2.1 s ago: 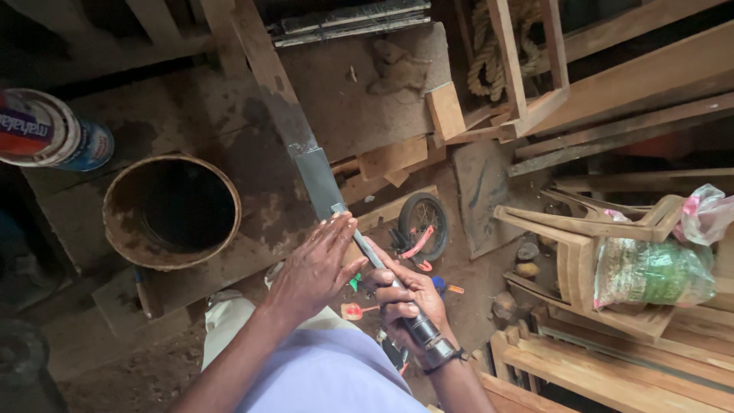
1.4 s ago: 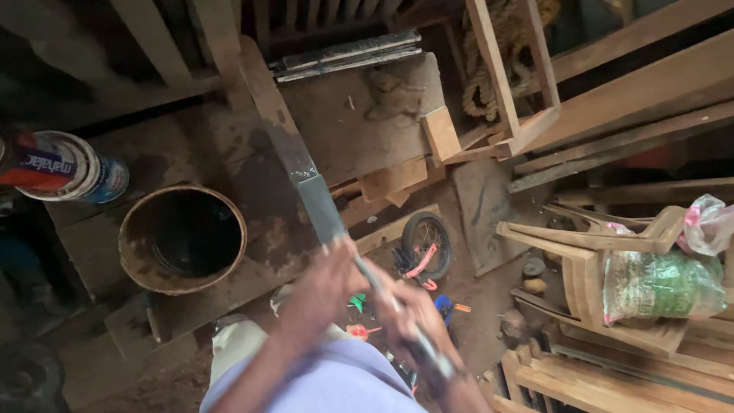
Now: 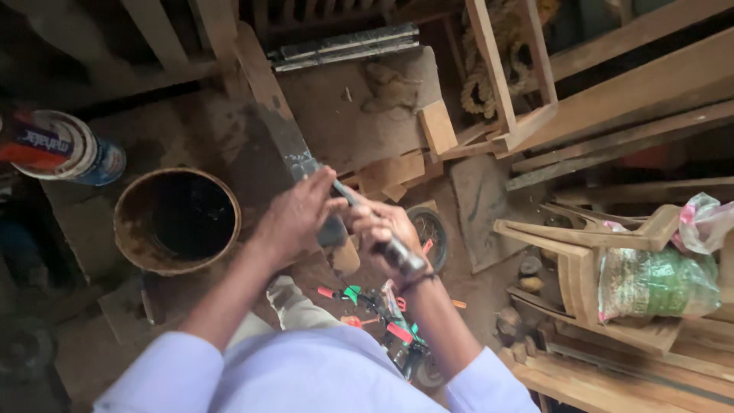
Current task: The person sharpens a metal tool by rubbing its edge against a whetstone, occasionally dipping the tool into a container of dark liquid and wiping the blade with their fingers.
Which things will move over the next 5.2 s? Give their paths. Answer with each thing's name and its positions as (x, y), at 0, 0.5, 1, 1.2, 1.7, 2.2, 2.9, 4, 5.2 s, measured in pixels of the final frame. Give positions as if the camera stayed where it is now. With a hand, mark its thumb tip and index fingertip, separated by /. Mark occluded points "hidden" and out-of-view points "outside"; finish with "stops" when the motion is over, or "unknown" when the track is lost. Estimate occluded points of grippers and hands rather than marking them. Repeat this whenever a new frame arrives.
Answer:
metal chisel with dark handle: (367, 218) (368, 224) (369, 239) (368, 235) (361, 226) (361, 227) (371, 257) (369, 256) (379, 304)
left hand: (336, 211)/(342, 192) (336, 212)/(344, 198) (335, 231)/(344, 212) (333, 225)/(336, 197) (330, 224)/(328, 196) (323, 217)/(328, 198) (331, 244)/(340, 232) (332, 243)/(337, 227) (324, 278)/(334, 253)
right hand: (366, 212)/(344, 204) (362, 216)/(344, 211) (363, 234)/(346, 222) (366, 227)/(343, 214) (356, 219)/(335, 216) (358, 216)/(334, 212) (361, 251)/(339, 239) (361, 249)/(339, 229) (371, 304)/(338, 262)

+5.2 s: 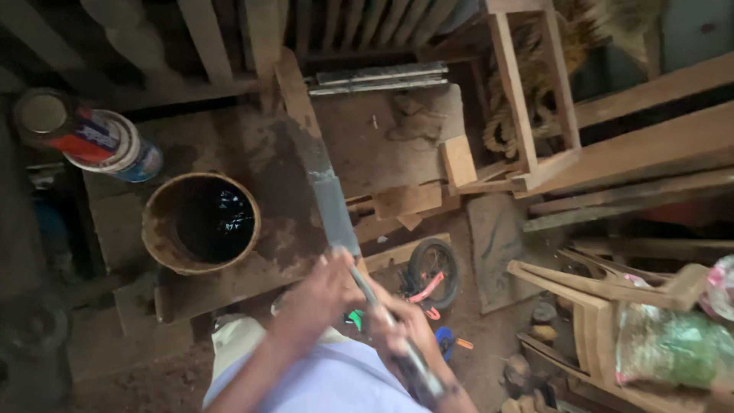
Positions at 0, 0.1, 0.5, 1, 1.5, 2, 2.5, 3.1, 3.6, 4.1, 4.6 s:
metal chisel with dark handle: (390, 320) (390, 319) (378, 302) (374, 279) (368, 253) (366, 254) (374, 249) (374, 237) (383, 260) (385, 263) (379, 223)
left hand: (339, 288)/(352, 264) (341, 288)/(352, 268) (337, 282)/(349, 264) (337, 257)/(347, 243) (336, 240)/(343, 224) (334, 244)/(340, 219) (338, 235)/(347, 219) (352, 222)/(344, 194) (341, 257)/(334, 214) (347, 267)/(349, 222) (346, 223)/(344, 180)
right hand: (383, 315)/(356, 272) (377, 302)/(355, 272) (368, 291)/(347, 266) (368, 263)/(345, 247) (365, 244)/(343, 227) (361, 241)/(338, 231) (366, 249)/(347, 222) (375, 228)/(355, 219) (390, 285)/(377, 239) (392, 291)/(380, 246) (382, 249)/(371, 205)

